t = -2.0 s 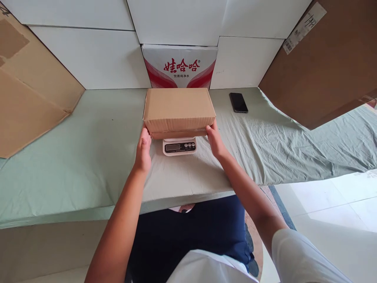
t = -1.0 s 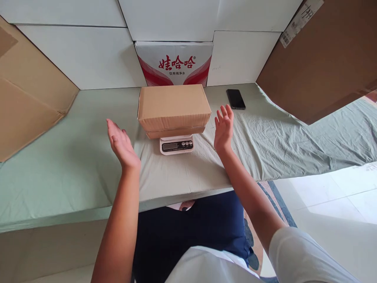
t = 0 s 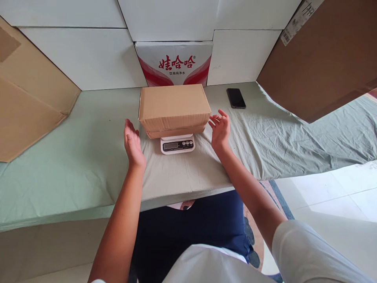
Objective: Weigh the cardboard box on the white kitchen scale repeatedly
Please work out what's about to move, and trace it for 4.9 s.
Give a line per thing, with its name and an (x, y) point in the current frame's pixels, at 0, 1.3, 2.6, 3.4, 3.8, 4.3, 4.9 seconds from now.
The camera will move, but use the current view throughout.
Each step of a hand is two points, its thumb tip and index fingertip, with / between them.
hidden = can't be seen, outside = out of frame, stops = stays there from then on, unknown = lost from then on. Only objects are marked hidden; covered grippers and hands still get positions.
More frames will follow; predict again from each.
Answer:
small brown cardboard box: (174, 110) (174, 110) (172, 84) (171, 93) stops
left hand: (128, 134)/(128, 118) (134, 135)/(136, 118) (133, 99)/(145, 91) (141, 97)/(152, 98) (139, 97)/(151, 97) (130, 99)/(139, 96) (136, 97)/(147, 95)
right hand: (223, 115)/(219, 112) (221, 114)/(213, 111) (199, 93)/(196, 82) (191, 95)/(192, 92) (191, 95)/(191, 92) (198, 93)/(200, 86) (192, 95)/(188, 92)

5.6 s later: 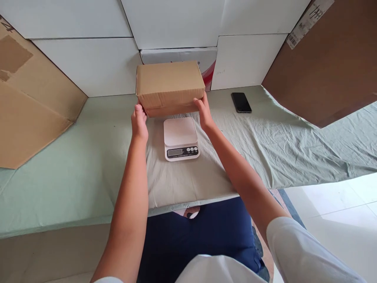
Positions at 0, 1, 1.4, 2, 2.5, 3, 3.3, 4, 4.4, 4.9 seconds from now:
small brown cardboard box: (170, 88) (177, 117) (178, 116) (178, 117) (177, 116) (177, 116) (178, 115) (175, 96) stops
left hand: (135, 103)/(149, 97) (134, 144)/(155, 129) (133, 142)/(154, 127) (135, 142)/(152, 126) (117, 145)/(134, 124) (134, 142)/(147, 126) (142, 145)/(154, 126) (148, 106)/(156, 102) (144, 105)/(150, 100) (145, 106)/(152, 101)
right hand: (197, 95)/(194, 87) (204, 133)/(204, 114) (204, 132)/(205, 114) (205, 132)/(205, 114) (231, 121)/(231, 108) (218, 124)/(215, 112) (205, 132)/(204, 116) (195, 109)/(195, 93) (199, 104)/(202, 93) (201, 97)/(196, 92)

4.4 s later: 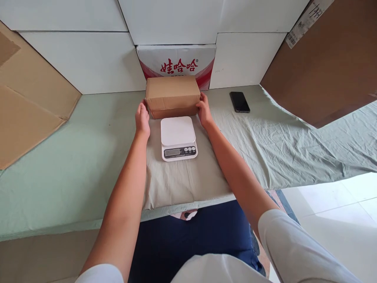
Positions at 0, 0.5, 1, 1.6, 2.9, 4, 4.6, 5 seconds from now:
small brown cardboard box: (173, 97) (173, 97) (171, 84) (178, 113) stops
left hand: (139, 104)/(146, 98) (140, 104)/(149, 99) (141, 108)/(144, 94) (145, 149)/(148, 125) (140, 147)/(137, 122) (131, 142)/(134, 123) stops
right hand: (197, 102)/(199, 91) (198, 96)/(193, 90) (200, 93)/(200, 74) (206, 131)/(209, 108) (209, 130)/(212, 109) (218, 121)/(215, 110) (218, 120)/(214, 111) (217, 120)/(212, 111)

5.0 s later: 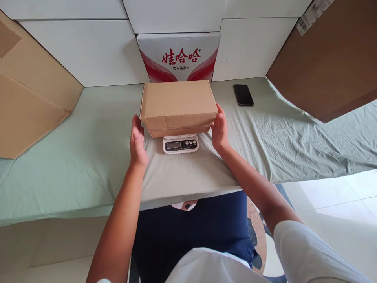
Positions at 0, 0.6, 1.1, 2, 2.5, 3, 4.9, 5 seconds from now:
small brown cardboard box: (178, 108) (178, 108) (178, 108) (178, 107) (177, 102) (176, 87) stops
left hand: (133, 135)/(136, 115) (134, 135)/(137, 115) (134, 135)/(140, 115) (135, 136)/(146, 117) (139, 131)/(150, 110) (150, 98)/(153, 91) (144, 97)/(151, 94) (146, 97)/(153, 94)
right hand: (219, 113)/(214, 103) (219, 113)/(214, 103) (219, 112)/(213, 104) (218, 113)/(212, 105) (206, 114)/(206, 99) (199, 85)/(198, 81) unknown

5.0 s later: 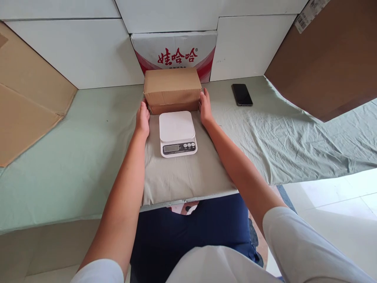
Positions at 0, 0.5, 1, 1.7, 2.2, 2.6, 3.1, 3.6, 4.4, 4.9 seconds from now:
small brown cardboard box: (173, 90) (172, 90) (171, 76) (173, 104) (174, 109) stops
right hand: (202, 91)/(202, 87) (196, 92)/(192, 89) (199, 86)/(198, 71) (204, 128)/(204, 105) (204, 126)/(202, 108) (204, 125)/(202, 108) (208, 124)/(206, 107) (213, 120)/(213, 106) stops

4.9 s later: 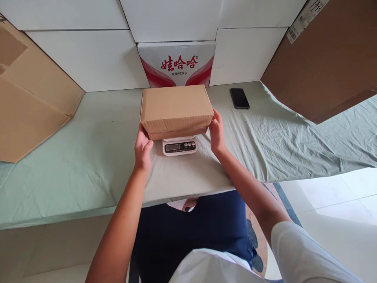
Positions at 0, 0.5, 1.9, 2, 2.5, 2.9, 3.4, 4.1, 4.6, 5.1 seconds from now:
small brown cardboard box: (176, 111) (176, 111) (171, 92) (170, 94) (171, 93) (171, 94) (171, 94) (172, 93) (174, 97) (175, 110)
right hand: (213, 120)/(210, 109) (212, 120)/(208, 108) (195, 91)/(192, 88) (193, 94)/(191, 90) (200, 92)/(200, 88) (227, 95)/(224, 92) (221, 94)/(220, 91) (193, 98)/(193, 88) (203, 111)/(207, 91) (200, 123)/(204, 104)

